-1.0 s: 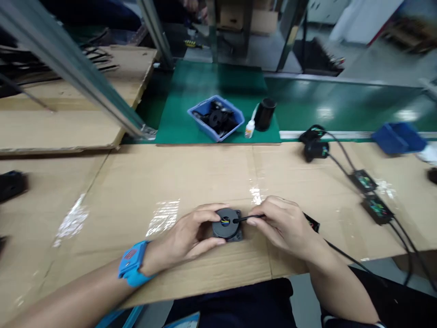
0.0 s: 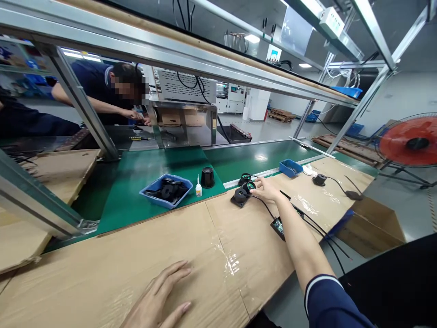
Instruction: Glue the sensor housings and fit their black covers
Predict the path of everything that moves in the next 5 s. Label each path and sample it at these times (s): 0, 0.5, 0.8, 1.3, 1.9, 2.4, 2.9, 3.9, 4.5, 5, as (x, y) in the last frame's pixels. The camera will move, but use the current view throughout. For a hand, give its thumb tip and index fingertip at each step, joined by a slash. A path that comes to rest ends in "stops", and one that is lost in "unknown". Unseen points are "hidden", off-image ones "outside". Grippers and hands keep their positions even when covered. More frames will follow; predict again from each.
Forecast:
black sensor housing with cable and circuit box: (249, 187) (249, 187) (244, 185) (246, 182) (201, 237) (190, 279) (191, 279) (190, 290) stops
black sensor housing with cable and circuit box: (245, 179) (245, 179) (245, 178) (247, 178) (208, 216) (188, 250) (183, 250) (184, 256) stops
left hand: (184, 304)/(189, 273) (244, 185)/(242, 177) (248, 185)/(247, 178) (250, 185)/(245, 180) (208, 237)/(199, 225) (192, 266)/(183, 255) (187, 294)/(188, 277) (188, 264)/(187, 254) (127, 261)/(129, 257) (162, 202)/(154, 193)
right hand: (251, 188)/(253, 183) (243, 185)/(244, 180) (280, 194)/(280, 186) (290, 205)/(291, 204) (306, 236)/(303, 244) (275, 221)/(275, 215) (205, 261)/(207, 259) (198, 241)/(201, 242) (199, 202)/(206, 192) (191, 187)/(198, 191)

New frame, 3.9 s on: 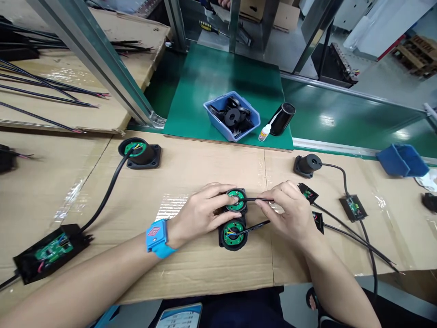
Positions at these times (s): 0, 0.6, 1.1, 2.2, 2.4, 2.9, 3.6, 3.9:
small white glue bottle: (265, 131) (265, 131) (267, 132) (289, 178) (288, 177) (317, 170) (319, 178) (302, 190)
black slotted disc cover: hidden hidden hidden (198, 191) (193, 203) (196, 206) stops
left hand: (239, 214)/(240, 202) (187, 180)/(189, 176) (229, 130)/(223, 113) (208, 198)/(206, 180) (205, 209)/(201, 193) (278, 178)/(277, 172) (243, 253)/(226, 206) (238, 248)/(237, 223)
right hand: (258, 200)/(258, 201) (269, 151)/(276, 140) (262, 126)/(265, 134) (286, 179)/(288, 176) (293, 172)/(287, 172) (328, 164)/(311, 163) (338, 173)/(310, 168) (314, 179)/(301, 183)

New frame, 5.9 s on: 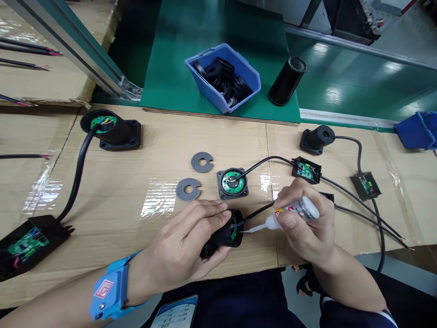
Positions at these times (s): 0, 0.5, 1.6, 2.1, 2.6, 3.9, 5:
black sensor housing with cable and circuit box: (224, 231) (224, 232) (220, 228) (231, 233) (233, 234) (232, 237) (232, 237)
black sensor housing with cable and circuit box: (233, 183) (233, 183) (233, 183) (233, 183) (233, 183) (229, 186) (225, 198)
small white glue bottle: (294, 213) (292, 215) (295, 233) (289, 210) (284, 208) (312, 178) (295, 180)
left hand: (227, 235)/(229, 218) (227, 236)/(231, 218) (227, 240)/(227, 207) (240, 253)/(249, 214) (241, 253)/(249, 216) (235, 198)/(229, 176) (226, 208)/(231, 180)
right hand: (276, 218)/(278, 215) (272, 220)/(277, 214) (269, 244)/(280, 223) (274, 213)/(274, 211) (274, 208)/(272, 211) (324, 163)/(302, 177) (277, 172)/(283, 182)

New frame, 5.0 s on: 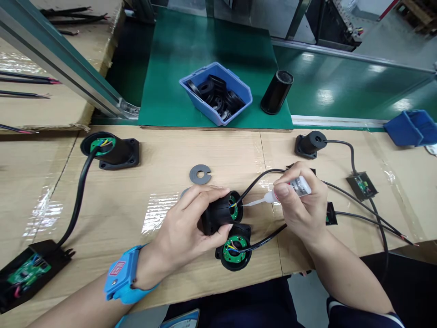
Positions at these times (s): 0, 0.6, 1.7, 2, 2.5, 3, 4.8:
black sensor housing with cable and circuit box: (224, 210) (224, 205) (238, 210) (238, 210) (238, 209) (235, 202) (235, 202)
small white glue bottle: (290, 190) (298, 191) (278, 190) (274, 192) (276, 190) (306, 145) (262, 112)
black slotted disc cover: (184, 192) (184, 192) (184, 192) (184, 192) (184, 192) (184, 192) (236, 258)
left hand: (226, 219)/(229, 192) (232, 218)/(237, 188) (236, 223)/(241, 192) (237, 222)/(242, 191) (235, 223)/(242, 193) (204, 199)/(197, 178) (236, 273)/(246, 243)
right hand: (272, 184)/(279, 191) (303, 183)/(288, 189) (268, 186)/(274, 193) (264, 187)/(272, 196) (269, 186)/(275, 195) (309, 137)/(299, 137) (267, 226)/(271, 226)

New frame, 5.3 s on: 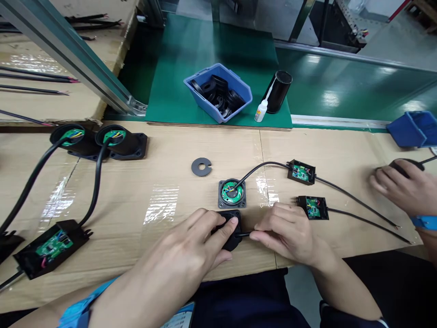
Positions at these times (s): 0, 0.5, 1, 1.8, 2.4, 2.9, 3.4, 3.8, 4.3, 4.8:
black sensor housing with cable and circuit box: (232, 192) (232, 192) (232, 192) (230, 194) (219, 197) (216, 196) (219, 193) stops
black slotted disc cover: (201, 167) (201, 167) (201, 167) (201, 167) (201, 167) (201, 167) (201, 167) (201, 167) (197, 171) (220, 174)
left hand: (233, 254)/(241, 220) (226, 249)/(239, 220) (220, 228)/(234, 217) (223, 209)/(223, 188) (223, 214)/(227, 185) (221, 211)/(226, 188) (222, 208)/(224, 195) (224, 209)/(225, 194) (202, 181)/(199, 174) (223, 192)/(220, 151)
right hand: (252, 232)/(258, 235) (236, 254)/(235, 240) (234, 251)/(238, 245) (239, 252)/(236, 242) (237, 246)/(236, 242) (233, 240)/(244, 245) (238, 242)/(240, 244) (236, 242)/(236, 245) (242, 245)/(244, 245) (238, 243)/(244, 244)

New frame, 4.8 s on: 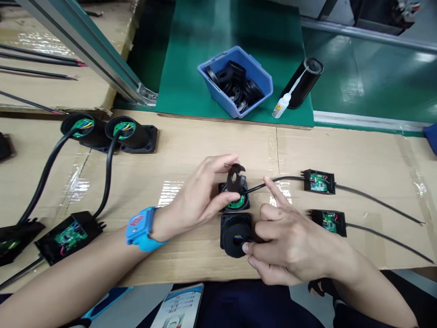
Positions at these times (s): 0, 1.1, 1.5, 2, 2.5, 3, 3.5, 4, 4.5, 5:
black slotted disc cover: (236, 179) (236, 193) (236, 193) (233, 195) (234, 196) (234, 200) (236, 200) (235, 202) (234, 197) (237, 197)
left hand: (238, 200)/(238, 156) (238, 210)/(246, 183) (246, 207)/(247, 189) (243, 187)/(250, 181) (246, 184)/(253, 189) (230, 191)/(243, 191) (228, 190)/(242, 190) (228, 190)/(243, 192) (226, 189)/(237, 179) (222, 197)/(245, 193)
right hand: (251, 255)/(256, 255) (248, 252)/(254, 254) (248, 249)/(243, 232) (249, 219)/(244, 202) (250, 215)/(245, 203) (252, 211)/(249, 204) (260, 220)/(252, 214) (245, 258)/(253, 232) (244, 261)/(251, 233) (250, 254)/(253, 232)

